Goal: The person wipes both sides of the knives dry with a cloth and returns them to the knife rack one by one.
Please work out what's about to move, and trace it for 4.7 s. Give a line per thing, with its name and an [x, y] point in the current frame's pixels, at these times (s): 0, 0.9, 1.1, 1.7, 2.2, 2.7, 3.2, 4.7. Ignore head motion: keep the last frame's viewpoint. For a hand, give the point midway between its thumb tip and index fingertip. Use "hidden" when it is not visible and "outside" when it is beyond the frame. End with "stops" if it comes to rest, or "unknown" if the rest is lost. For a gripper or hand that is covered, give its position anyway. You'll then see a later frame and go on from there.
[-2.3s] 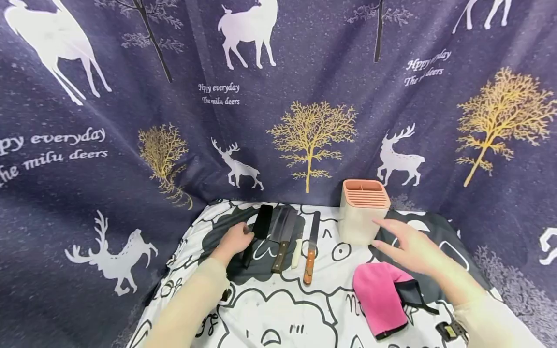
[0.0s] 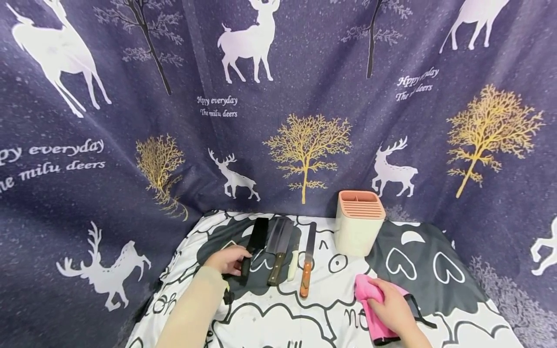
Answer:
black cleaver with black handle: [254, 246] [267, 246] [275, 247] [301, 256] [297, 269] [296, 265] [302, 261] [294, 265]
pink cloth with black edge: [374, 307] [389, 281] [383, 265] [321, 245] [312, 260] [311, 255] [319, 247] [313, 261]
left hand: [249, 258] [262, 262] [272, 265] [296, 271] [300, 273] [298, 273] [296, 274] [289, 273]
right hand: [370, 291] [395, 266] [388, 250] [315, 238] [302, 259] [302, 252] [305, 236] [298, 253]

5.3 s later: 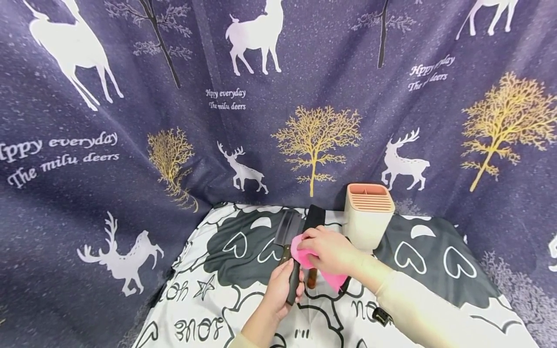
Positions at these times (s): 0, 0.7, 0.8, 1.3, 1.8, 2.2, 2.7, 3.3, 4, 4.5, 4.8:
black cleaver with black handle: [298, 265] [312, 260] [313, 261] [307, 263] [293, 272] [295, 274] [305, 267] [311, 266] [299, 268] [300, 264] [308, 262]
pink cloth with black edge: [317, 261] [332, 245] [333, 244] [321, 251] [306, 268] [303, 269] [315, 258] [324, 247] [309, 264] [311, 259] [323, 248]
left hand: [296, 265] [300, 278] [301, 279] [300, 279] [291, 277] [295, 279] [300, 281] [304, 285] [296, 276] [295, 277] [299, 281]
right hand: [302, 254] [318, 230] [320, 226] [307, 232] [290, 254] [291, 261] [304, 242] [318, 230] [302, 250] [303, 245] [316, 233]

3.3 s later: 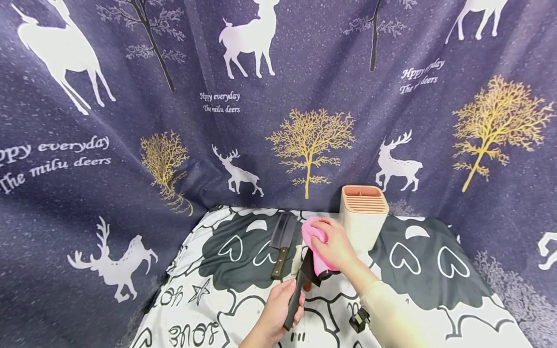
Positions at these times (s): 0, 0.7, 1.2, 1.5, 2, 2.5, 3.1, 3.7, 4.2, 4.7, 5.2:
black cleaver with black handle: [306, 268] [294, 270] [295, 266] [303, 264] [309, 268] [295, 267] [291, 267] [311, 269] [306, 269] [294, 266] [294, 268]
pink cloth with black edge: [319, 248] [305, 266] [306, 261] [318, 250] [325, 248] [309, 262] [302, 266] [327, 248] [320, 253] [306, 267] [306, 270]
left hand: [299, 287] [291, 279] [290, 279] [294, 283] [300, 286] [292, 278] [290, 274] [301, 290] [298, 288] [291, 279] [291, 278]
right hand: [313, 232] [297, 252] [298, 247] [311, 235] [320, 231] [301, 247] [294, 251] [322, 232] [317, 238] [300, 251] [299, 254]

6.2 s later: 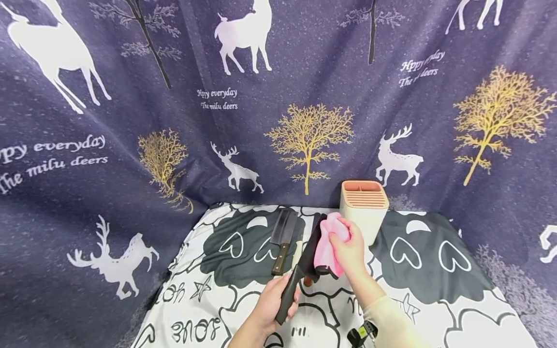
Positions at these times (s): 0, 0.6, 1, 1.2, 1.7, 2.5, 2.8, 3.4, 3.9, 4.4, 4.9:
black cleaver with black handle: [305, 263] [301, 254] [301, 236] [306, 234] [306, 242] [303, 243] [307, 245] [311, 243] [309, 243] [306, 246] [302, 245]
pink cloth with black edge: [329, 246] [330, 250] [327, 277] [318, 273] [314, 285] [298, 293] [299, 286] [325, 280] [318, 286] [317, 298] [295, 299]
left hand: [295, 279] [291, 274] [292, 262] [297, 261] [299, 260] [296, 257] [300, 258] [299, 267] [300, 263] [297, 261] [293, 258]
right hand: [334, 227] [325, 232] [312, 258] [305, 255] [300, 271] [299, 299] [298, 286] [310, 263] [307, 274] [304, 288] [300, 303]

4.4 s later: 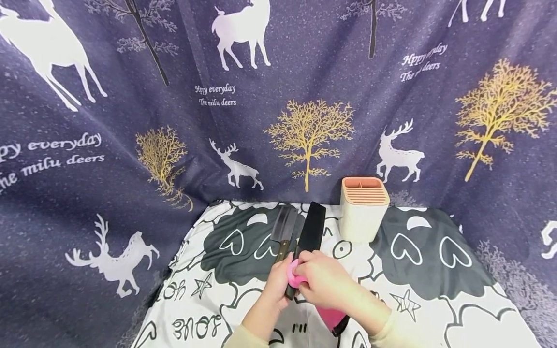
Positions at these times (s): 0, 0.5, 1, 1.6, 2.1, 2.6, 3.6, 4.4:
pink cloth with black edge: [317, 296] [295, 297] [315, 301] [316, 277] [311, 287] [300, 293] [318, 290] [319, 294]
right hand: [304, 286] [301, 301] [298, 286] [306, 256] [298, 273] [294, 297] [300, 270] [303, 275]

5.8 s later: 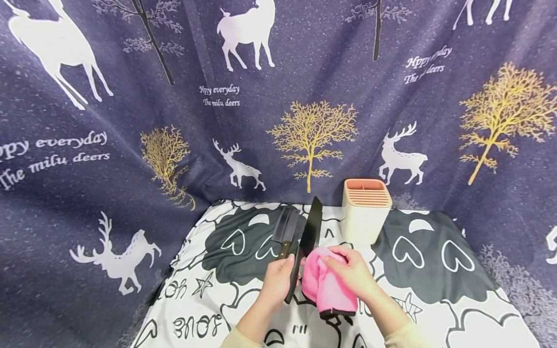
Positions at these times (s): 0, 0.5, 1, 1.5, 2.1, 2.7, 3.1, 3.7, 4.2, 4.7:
black cleaver with black handle: [306, 244] [314, 255] [319, 251] [318, 251] [316, 253] [307, 255] [309, 253] [311, 253] [309, 259] [318, 257]
pink cloth with black edge: [327, 281] [326, 273] [330, 279] [330, 279] [331, 278] [336, 275] [344, 255] [312, 258] [317, 252] [334, 234]
left hand: [298, 262] [311, 267] [318, 270] [321, 279] [316, 280] [312, 279] [316, 275] [316, 272] [316, 279] [324, 283]
right hand: [322, 257] [326, 245] [322, 249] [323, 250] [321, 251] [331, 248] [345, 232] [301, 250] [312, 242] [329, 221]

